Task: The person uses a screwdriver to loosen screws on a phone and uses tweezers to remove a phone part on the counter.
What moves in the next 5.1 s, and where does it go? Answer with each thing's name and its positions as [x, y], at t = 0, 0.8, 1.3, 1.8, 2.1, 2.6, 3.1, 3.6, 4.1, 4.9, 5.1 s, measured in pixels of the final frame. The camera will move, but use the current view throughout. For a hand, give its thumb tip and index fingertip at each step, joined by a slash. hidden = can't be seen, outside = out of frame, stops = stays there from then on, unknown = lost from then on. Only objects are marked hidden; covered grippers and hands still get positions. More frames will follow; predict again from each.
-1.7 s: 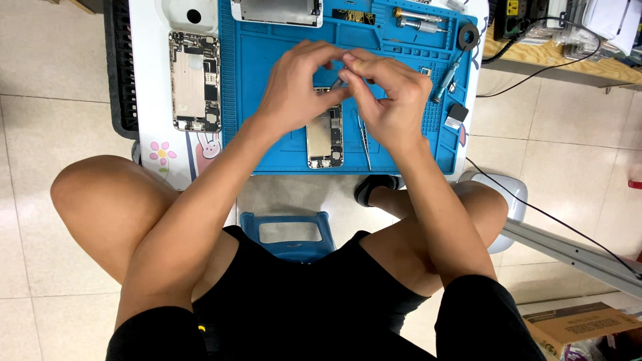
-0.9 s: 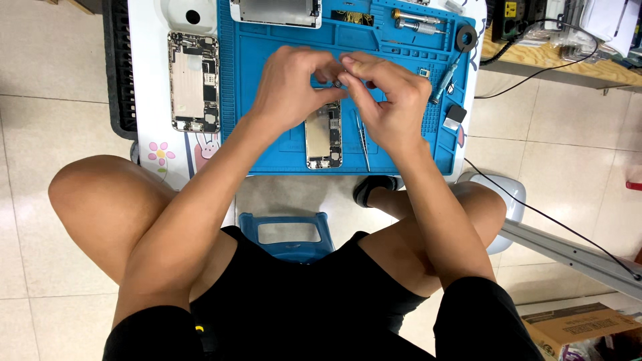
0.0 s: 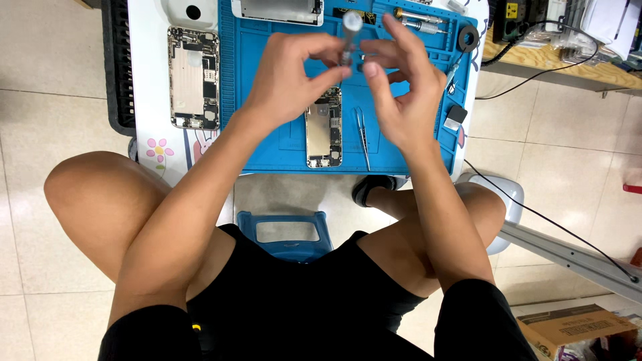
silver precision screwdriver: [347, 45] [325, 25] [322, 22] [316, 11] [315, 12] [313, 13] [312, 18] [310, 17] [345, 85] [431, 37] [429, 34]
left hand: [353, 77]/[352, 64] [334, 32]/[330, 14] [333, 36]/[329, 13] [328, 29]/[324, 2] [328, 28]/outside [328, 29]/[323, 5] [326, 28]/[323, 6] [323, 28]/[322, 10] [365, 83]/[365, 70] [351, 72]/[351, 52] [348, 72]/[348, 54]
right hand: [363, 65]/[394, 12] [340, 81]/[340, 79] [346, 78]/[343, 80] [394, 52]/[388, 61] [399, 58]/[392, 70] [358, 77]/[357, 77] [354, 79]/[347, 75] [356, 75]/[352, 71] [377, 72]/[359, 59] [456, 41]/[456, 38] [451, 37]/[451, 34]

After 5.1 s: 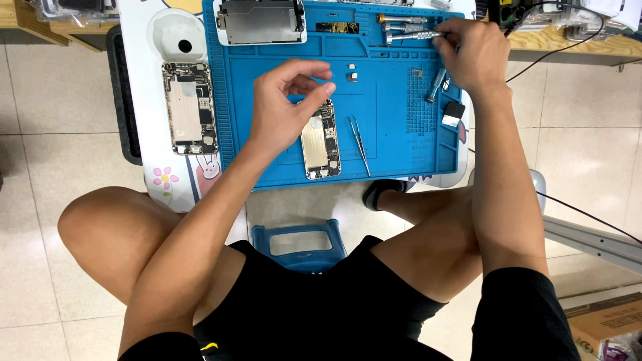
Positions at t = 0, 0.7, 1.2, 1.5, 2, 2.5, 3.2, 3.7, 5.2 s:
gold opened phone body: [321, 139] [319, 140] [319, 140] [327, 142] [332, 141] [314, 107] [318, 101] [303, 89] [324, 85]
curved metal tweezers: [360, 145] [360, 145] [356, 137] [362, 118] [376, 93] [402, 89] [408, 74] [333, 84] hidden
left hand: [332, 86]/[330, 69] [315, 123]/[309, 105] [314, 132]/[306, 100] [330, 136]/[322, 106] [336, 117]/[340, 102] [317, 73]/[317, 61] [325, 86]/[320, 59] [268, 57]/[268, 24] [293, 60]/[303, 40]
right hand: [439, 36]/[439, 32] [387, 89]/[390, 97] [361, 142]/[370, 145] [358, 124]/[363, 120] [371, 94]/[366, 75] [380, 90]/[390, 77] [395, 73]/[401, 64] [297, 141]/[323, 102] [342, 101]/[344, 92]

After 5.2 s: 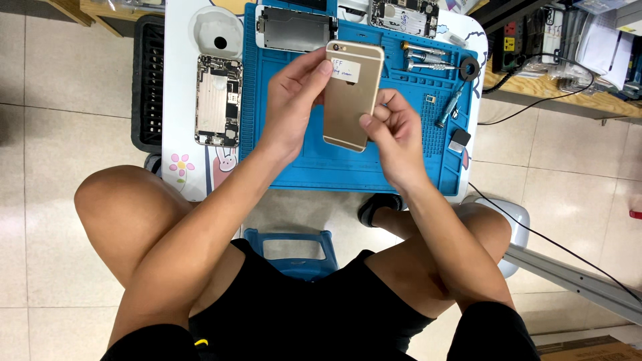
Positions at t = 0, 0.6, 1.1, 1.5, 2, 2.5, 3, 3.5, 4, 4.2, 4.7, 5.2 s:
gold opened phone body: [352, 96] [316, 98] [309, 99] [311, 101] [343, 147] stops
curved metal tweezers: hidden [380, 115] [375, 112] [410, 96] [430, 114] [418, 101] [411, 96] [410, 96] [408, 100] [407, 98] [408, 97] [404, 104]
left hand: [329, 69]/[339, 53] [330, 75]/[322, 48] [321, 69]/[327, 57] [324, 72]/[327, 56] [342, 110]/[358, 121] [350, 123]/[356, 122] stops
right hand: [367, 114]/[369, 105] [394, 95]/[393, 99] [377, 120]/[385, 121] [410, 107]/[418, 100] [413, 112]/[415, 105] [409, 98]/[405, 92] [401, 94]/[395, 88] [407, 95]/[402, 88] [395, 96]/[395, 92] [394, 94]/[393, 91] [402, 91]/[398, 89] [392, 101]/[389, 99]

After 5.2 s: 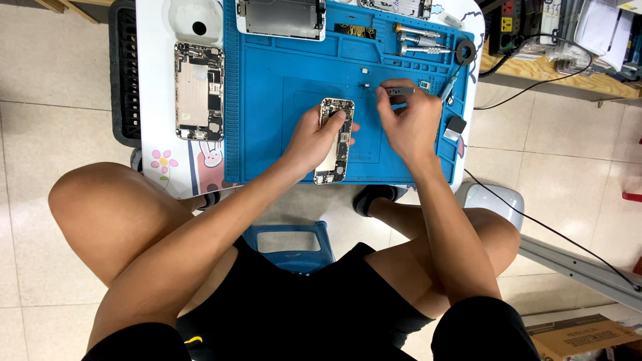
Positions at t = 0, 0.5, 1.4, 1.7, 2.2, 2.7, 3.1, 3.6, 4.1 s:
curved metal tweezers: [397, 91] [400, 90] [408, 130] [376, 134] [353, 142] [344, 138] [342, 138] [338, 134] [398, 140]
left hand: [341, 112]/[351, 111] [341, 110]/[350, 109] [344, 106]/[358, 78] [343, 105]/[358, 72] [334, 116]/[340, 74] [287, 95]/[345, 73] [285, 93]/[343, 72] [287, 94]/[346, 74] [286, 91]/[362, 78]
right hand: [385, 88]/[381, 86] [390, 86]/[387, 83] [404, 129]/[400, 121] [372, 133]/[368, 127] [361, 164]/[343, 148] [349, 154]/[339, 144] [346, 159]/[333, 144] [341, 158]/[334, 141] [386, 139]/[376, 132]

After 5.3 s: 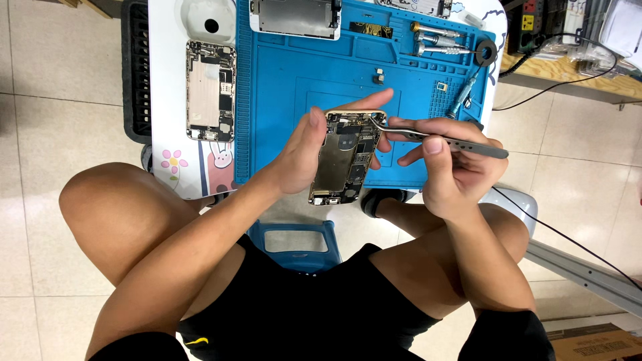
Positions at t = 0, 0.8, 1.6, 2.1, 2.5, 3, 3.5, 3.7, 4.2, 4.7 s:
curved metal tweezers: [441, 141] [436, 131] [430, 122] [433, 121] [441, 127] [430, 129] [424, 122] [425, 125] [422, 127] [423, 121]
left hand: [317, 109]/[389, 95] [322, 106]/[386, 96] [352, 121]/[389, 106] [337, 107]/[384, 90] [341, 112]/[383, 92] [348, 117]/[387, 99] [347, 117]/[390, 103] [342, 116]/[387, 106] [340, 113]/[382, 101] [338, 111]/[382, 98]
right hand: [431, 137]/[418, 129] [430, 129]/[414, 120] [428, 119]/[415, 117] [434, 117]/[420, 116] [435, 121]/[424, 118] [421, 123]/[413, 116] [422, 117]/[411, 113] [421, 118]/[411, 116] [416, 118]/[409, 115] [412, 112]/[405, 110]

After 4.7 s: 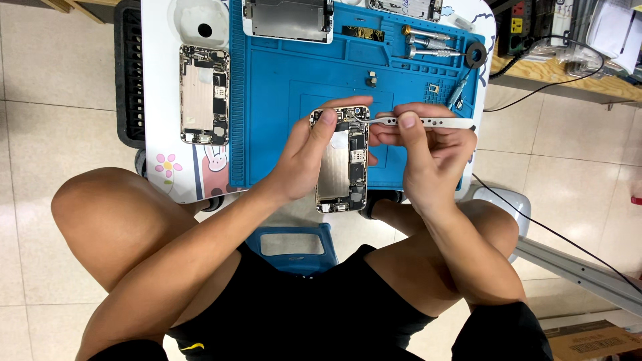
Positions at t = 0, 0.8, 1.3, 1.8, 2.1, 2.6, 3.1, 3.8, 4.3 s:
curved metal tweezers: [414, 122] [431, 123] [429, 122] [428, 120] [427, 118] [422, 114] [421, 114] [421, 123] [411, 153]
left hand: [330, 114]/[374, 100] [342, 124]/[371, 104] [358, 132]/[379, 113] [360, 135]/[380, 117] [357, 134]/[375, 125] [355, 137]/[369, 133] [346, 130]/[368, 130] [345, 126]/[365, 124] [349, 133]/[371, 118]
right hand: [404, 114]/[397, 112] [429, 117]/[424, 105] [409, 124]/[411, 118] [405, 120]/[404, 114] [406, 118]/[404, 113] [410, 113]/[409, 111] [408, 112]/[405, 108] [403, 118]/[403, 115] [384, 148]/[395, 139]

